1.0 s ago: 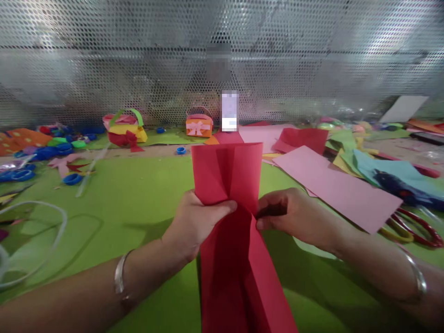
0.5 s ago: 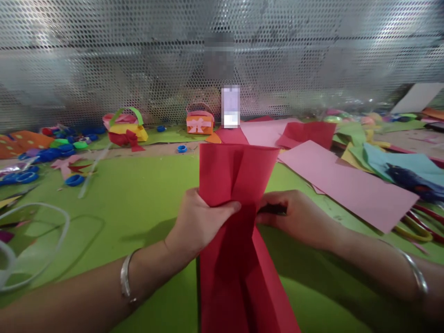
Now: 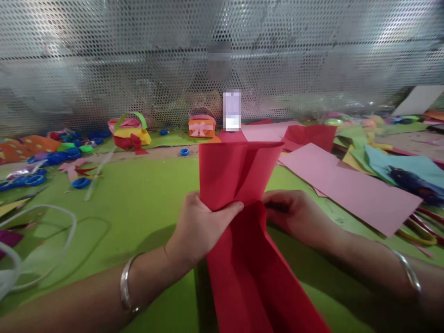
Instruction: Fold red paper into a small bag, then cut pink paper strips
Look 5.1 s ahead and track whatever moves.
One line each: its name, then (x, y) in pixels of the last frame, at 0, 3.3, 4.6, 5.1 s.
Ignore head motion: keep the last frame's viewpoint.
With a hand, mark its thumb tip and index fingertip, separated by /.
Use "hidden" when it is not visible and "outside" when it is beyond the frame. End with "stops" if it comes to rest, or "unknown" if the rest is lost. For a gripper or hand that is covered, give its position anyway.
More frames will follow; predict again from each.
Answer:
folded red paper: (239, 236) (256, 150) (257, 195) (259, 228)
left hand: (244, 204)/(239, 200) (254, 162)/(255, 164) (252, 211)/(254, 212) (245, 234)/(244, 234)

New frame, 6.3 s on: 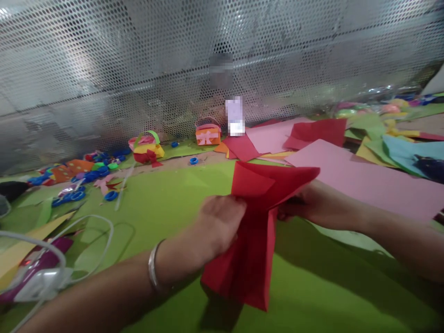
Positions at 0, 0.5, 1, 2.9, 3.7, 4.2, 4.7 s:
folded red paper: (253, 227) (253, 220) (253, 228) (256, 221) (256, 216) (258, 221) (257, 224)
left hand: (238, 223)/(240, 218) (240, 229)/(243, 216) (210, 213)/(197, 224) (234, 201)/(227, 197) (231, 200)/(227, 195) (234, 211)/(238, 203) (251, 215)/(228, 201)
right hand: (278, 213)/(277, 220) (275, 213)/(276, 218) (271, 208)/(273, 211) (270, 201)/(275, 208) (270, 203)/(270, 207) (269, 202)/(273, 211) (271, 207)/(274, 215)

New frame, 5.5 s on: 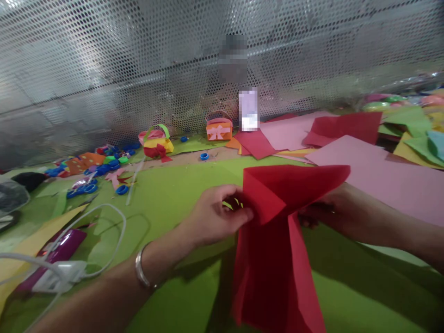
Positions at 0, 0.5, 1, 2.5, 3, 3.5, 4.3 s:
folded red paper: (274, 236) (276, 243) (275, 249) (278, 245) (278, 245) (267, 245) (266, 234)
left hand: (252, 210)/(255, 212) (272, 232)/(263, 226) (239, 224)/(253, 226) unknown
right hand: (297, 208)/(302, 222) (301, 211)/(304, 224) (302, 213)/(302, 227) (285, 225)/(287, 231) (291, 228)/(290, 223) (294, 230)/(277, 230) (291, 224)/(287, 231)

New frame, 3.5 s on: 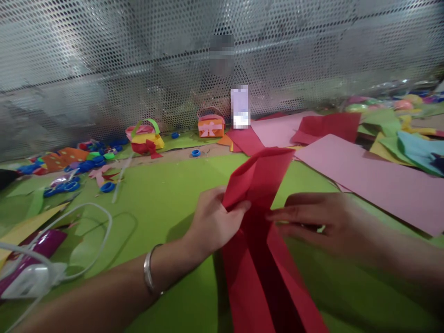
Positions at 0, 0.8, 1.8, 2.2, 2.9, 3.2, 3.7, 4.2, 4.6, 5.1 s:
folded red paper: (255, 239) (254, 229) (248, 229) (254, 227) (251, 225) (250, 226) (251, 227) (251, 226) (250, 224) (248, 223)
left hand: (247, 201)/(252, 202) (247, 207)/(252, 204) (248, 204)/(249, 199) (248, 205)/(246, 203) (246, 211)/(245, 208) (259, 214)/(259, 212) (251, 212)/(249, 212) (250, 206)/(245, 202) (256, 215)/(256, 211) (257, 216)/(253, 208)
right hand: (280, 224)/(265, 224) (277, 218)/(274, 225) (281, 247)/(271, 256) unknown

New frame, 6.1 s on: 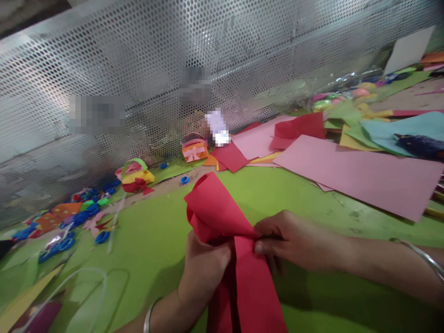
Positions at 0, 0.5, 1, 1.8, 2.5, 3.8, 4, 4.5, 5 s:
folded red paper: (240, 252) (242, 253) (241, 253) (243, 243) (244, 242) (243, 252) (241, 249) (246, 251) (243, 237)
left hand: (245, 240)/(240, 227) (240, 244)/(239, 235) (240, 235)/(236, 238) (248, 249)/(252, 228) (240, 243)/(246, 230) (240, 234)/(243, 231) (226, 226)/(235, 227) (244, 256)/(250, 232) (243, 253)/(252, 255)
right hand: (252, 253)/(269, 258) (264, 253)/(263, 254) (263, 252)/(270, 258) (248, 245)/(269, 255) (250, 241)/(265, 247) (261, 253)/(273, 251) (262, 251)/(265, 252) (260, 249)/(264, 251) (257, 240)/(266, 246)

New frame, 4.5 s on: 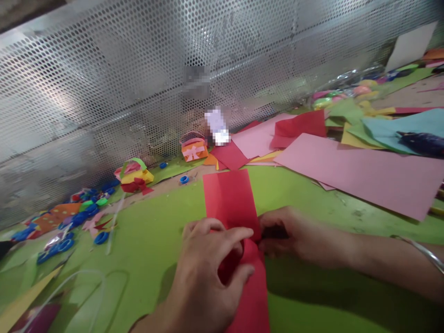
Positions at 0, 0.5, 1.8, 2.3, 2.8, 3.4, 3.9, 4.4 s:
folded red paper: (246, 252) (243, 238) (247, 238) (237, 249) (239, 236) (243, 238) (246, 235) (259, 220)
left hand: (245, 257)/(251, 233) (243, 254)/(253, 256) (251, 250)/(255, 258) (201, 213)/(207, 204) (214, 252)/(231, 218) (227, 223)/(232, 227) (229, 224)/(231, 220) (228, 222)/(232, 226)
right hand: (261, 250)/(265, 252) (258, 241)/(267, 246) (263, 254)/(271, 253) (269, 247)/(263, 252) (258, 228)/(256, 229) (255, 228)/(256, 227) (255, 219)/(249, 225) (255, 226)/(262, 233)

